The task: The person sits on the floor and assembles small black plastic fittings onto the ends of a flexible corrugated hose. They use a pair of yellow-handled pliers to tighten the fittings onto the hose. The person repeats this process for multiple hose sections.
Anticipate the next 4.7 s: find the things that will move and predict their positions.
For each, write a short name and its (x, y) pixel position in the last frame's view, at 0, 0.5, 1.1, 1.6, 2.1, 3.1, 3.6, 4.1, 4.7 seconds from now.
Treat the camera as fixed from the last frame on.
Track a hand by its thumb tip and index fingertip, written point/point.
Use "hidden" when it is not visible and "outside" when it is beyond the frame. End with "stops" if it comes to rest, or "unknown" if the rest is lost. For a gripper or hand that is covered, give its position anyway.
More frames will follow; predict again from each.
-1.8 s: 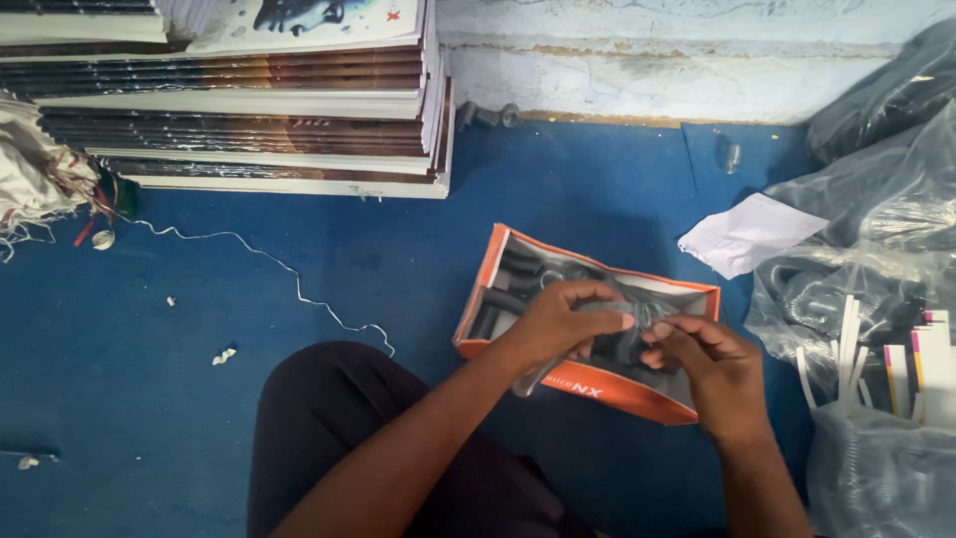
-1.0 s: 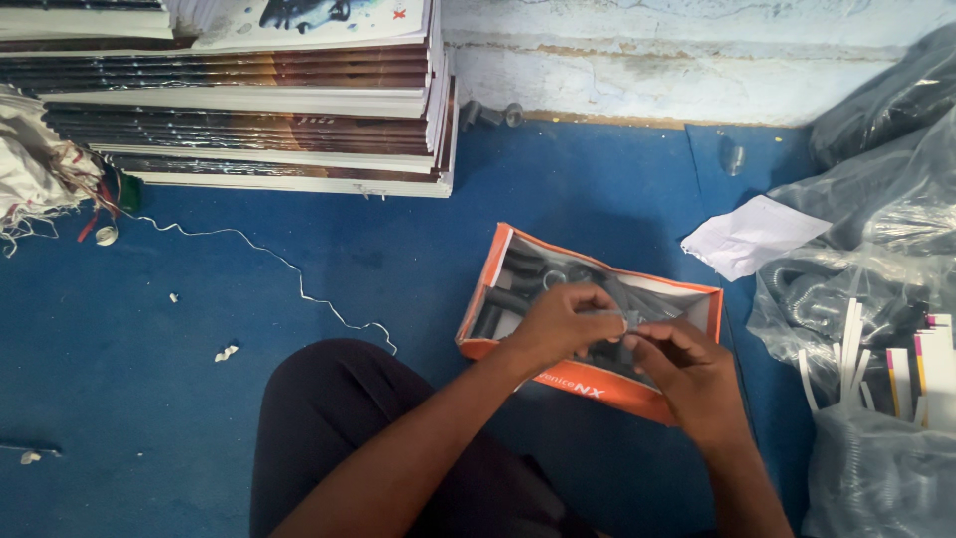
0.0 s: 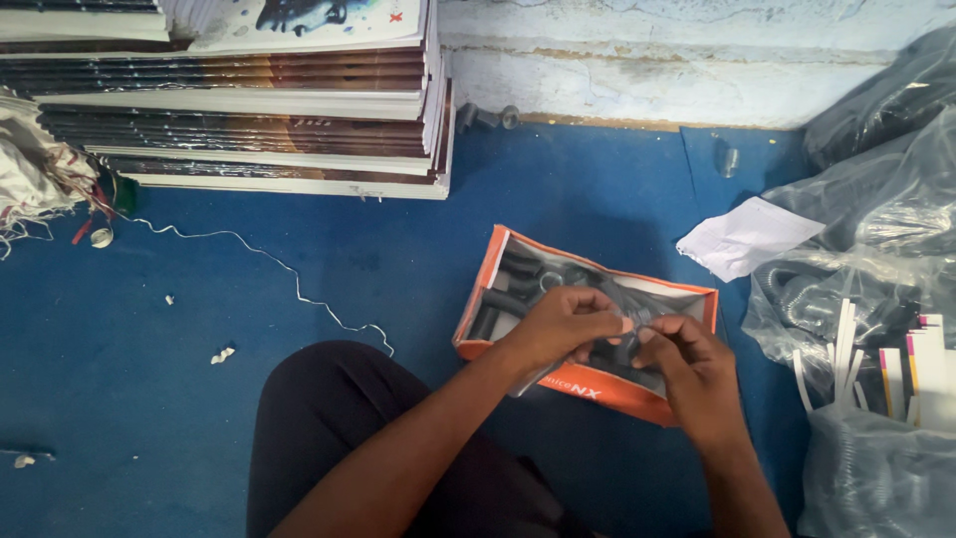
translucent grey corrugated hose: (618, 320) (621, 321) (621, 319) (620, 326) (619, 322) (620, 323) (618, 325) (615, 346) (617, 346)
left hand: (625, 324)/(619, 324) (634, 327)/(628, 329) (626, 320)/(623, 325) (631, 328)/(626, 332) (628, 320)/(630, 327) (627, 324)/(632, 328) (623, 325)/(620, 329) (634, 343)/(629, 347) (625, 337)/(633, 337)
right hand: (650, 338)/(640, 332) (645, 340)/(638, 335) (654, 338)/(645, 331) (640, 342)/(637, 339) (663, 335)/(654, 333) (658, 336)/(657, 332) (643, 343)/(648, 328) (626, 362)/(628, 328) (653, 356)/(655, 326)

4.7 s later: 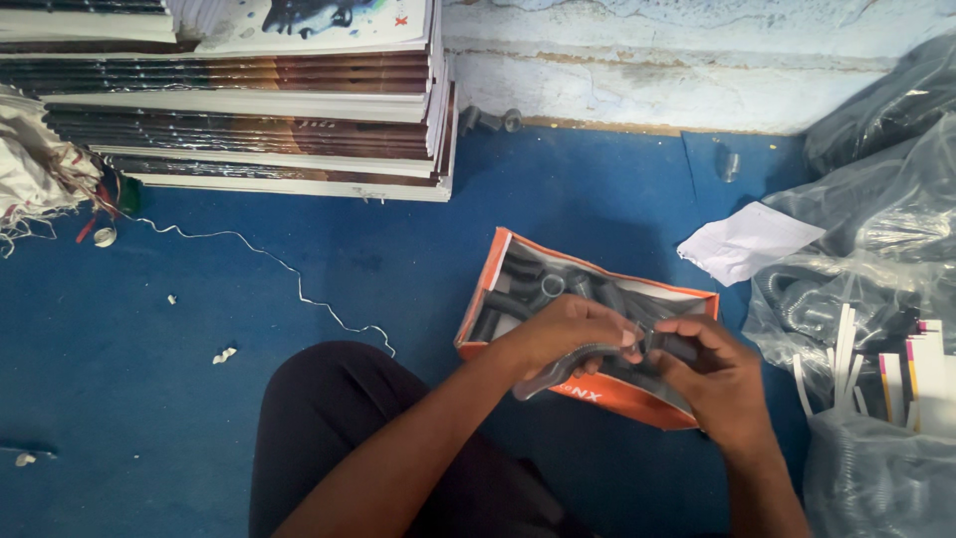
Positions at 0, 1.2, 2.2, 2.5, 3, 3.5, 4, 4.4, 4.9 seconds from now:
right hand: (655, 359)/(657, 328) (656, 359)/(655, 331) (657, 360)/(660, 331) (649, 362)/(651, 333) (625, 369)/(629, 333) (656, 361)/(658, 332) (642, 368)/(641, 328) (631, 364)/(633, 331) (654, 359)/(657, 332)

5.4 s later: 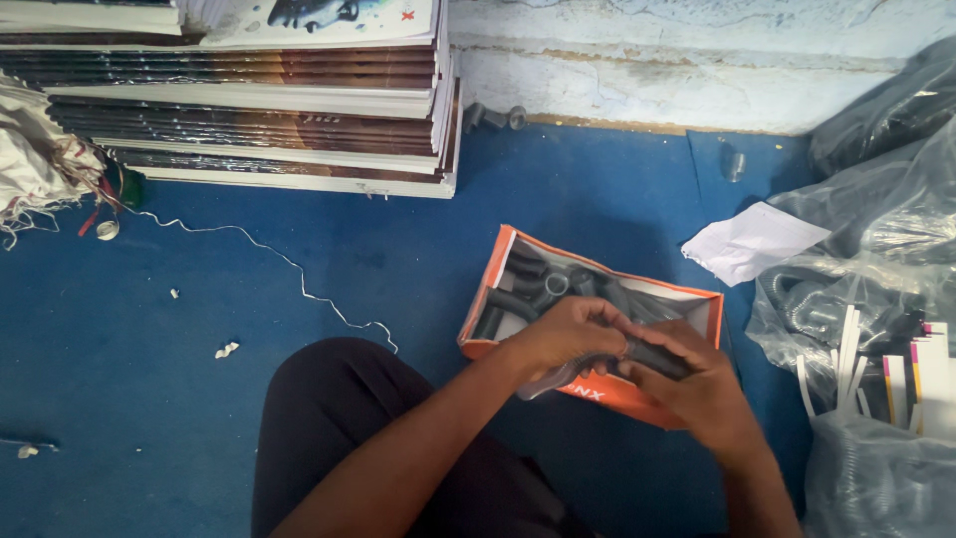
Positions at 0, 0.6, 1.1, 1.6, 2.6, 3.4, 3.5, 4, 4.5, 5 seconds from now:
left hand: (624, 350)/(628, 332) (636, 344)/(639, 330) (626, 350)/(631, 333) (624, 350)/(629, 333) (631, 352)/(629, 353) (636, 347)/(640, 349) (635, 345)/(643, 345) (620, 351)/(626, 337) (632, 351)/(629, 349) (635, 342)/(635, 330)
right hand: (629, 370)/(625, 327) (653, 364)/(655, 333) (643, 368)/(641, 333) (628, 367)/(629, 335) (640, 372)/(635, 335) (655, 365)/(654, 333) (666, 365)/(663, 331) (636, 375)/(629, 336) (637, 366)/(639, 338) (649, 361)/(648, 330)

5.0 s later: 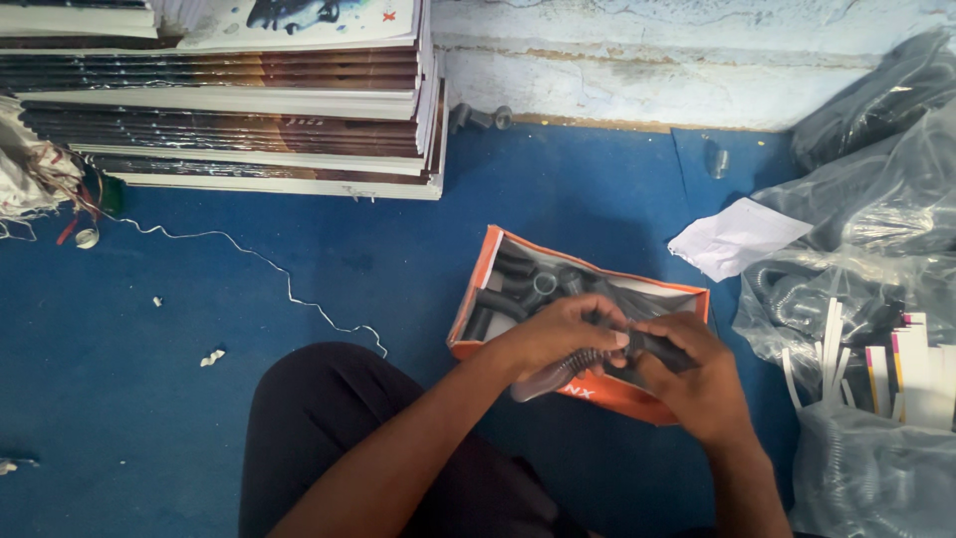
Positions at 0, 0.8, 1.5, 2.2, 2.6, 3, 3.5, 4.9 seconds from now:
translucent grey corrugated hose: (605, 350) (585, 327) (583, 323) (580, 321) (581, 322) (580, 321) (580, 328) (570, 320)
yellow-handled pliers: hidden (716, 403) (717, 375) (718, 350) (715, 324) (665, 339) (651, 347) (650, 345)
left hand: (625, 340)/(626, 327) (606, 307)/(610, 307) (600, 300)/(602, 304) (596, 299)/(600, 303) (596, 299)/(599, 301) (596, 300)/(598, 297) (599, 302)/(602, 301) (579, 300)/(576, 310)
right hand: (640, 358)/(638, 327) (707, 351)/(714, 345) (697, 388)/(700, 389) (713, 349)/(724, 391) (704, 346)/(712, 372) (661, 375)/(675, 337) (650, 378)/(662, 348) (645, 368)/(667, 338)

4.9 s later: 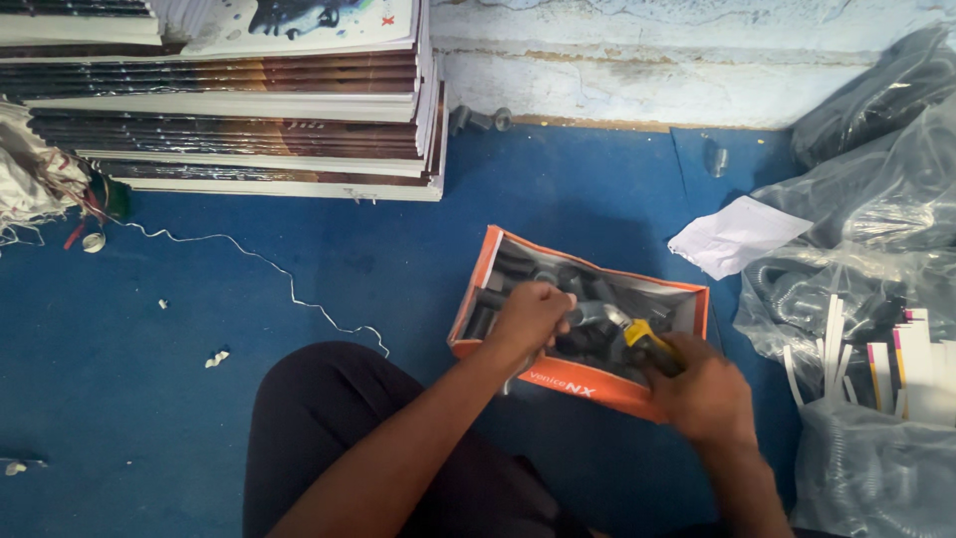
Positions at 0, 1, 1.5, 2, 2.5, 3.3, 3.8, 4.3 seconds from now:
translucent grey corrugated hose: (568, 317) (561, 311) (561, 314) (562, 330) (612, 327) (621, 309) stops
yellow-handled pliers: (647, 341) (719, 348) (717, 364) (714, 383) (711, 406) hidden hidden hidden
left hand: (576, 297)/(574, 307) (578, 291)/(571, 304) (581, 292)/(578, 301) (578, 272)/(582, 284) (597, 264)/(604, 285) (614, 319)/(621, 312) (622, 319)/(617, 299) (625, 314)/(629, 322)
right hand: (642, 363)/(663, 334) (711, 339)/(698, 353) (695, 373)/(716, 377) (642, 353)/(642, 333) (592, 355)/(600, 337) (657, 321)/(655, 305) (638, 329)/(638, 317) (636, 337)/(631, 320)

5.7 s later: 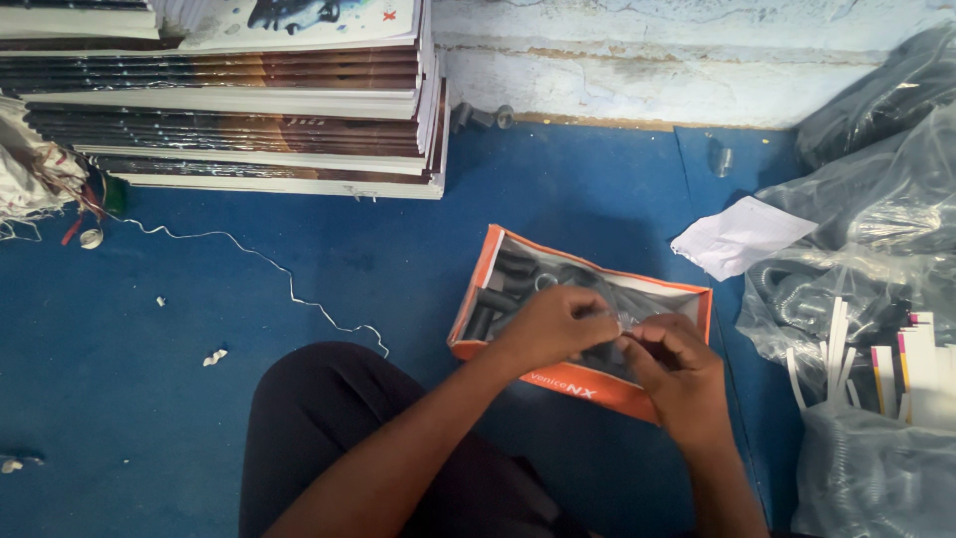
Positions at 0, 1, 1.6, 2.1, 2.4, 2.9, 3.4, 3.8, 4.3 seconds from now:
right hand: (625, 347)/(630, 333) (639, 343)/(639, 332) (659, 334)/(653, 329) (645, 339)/(639, 329) (632, 343)/(631, 332) (660, 332)/(655, 330) (639, 342)/(635, 333) (643, 339)/(639, 330) (653, 337)/(652, 336)

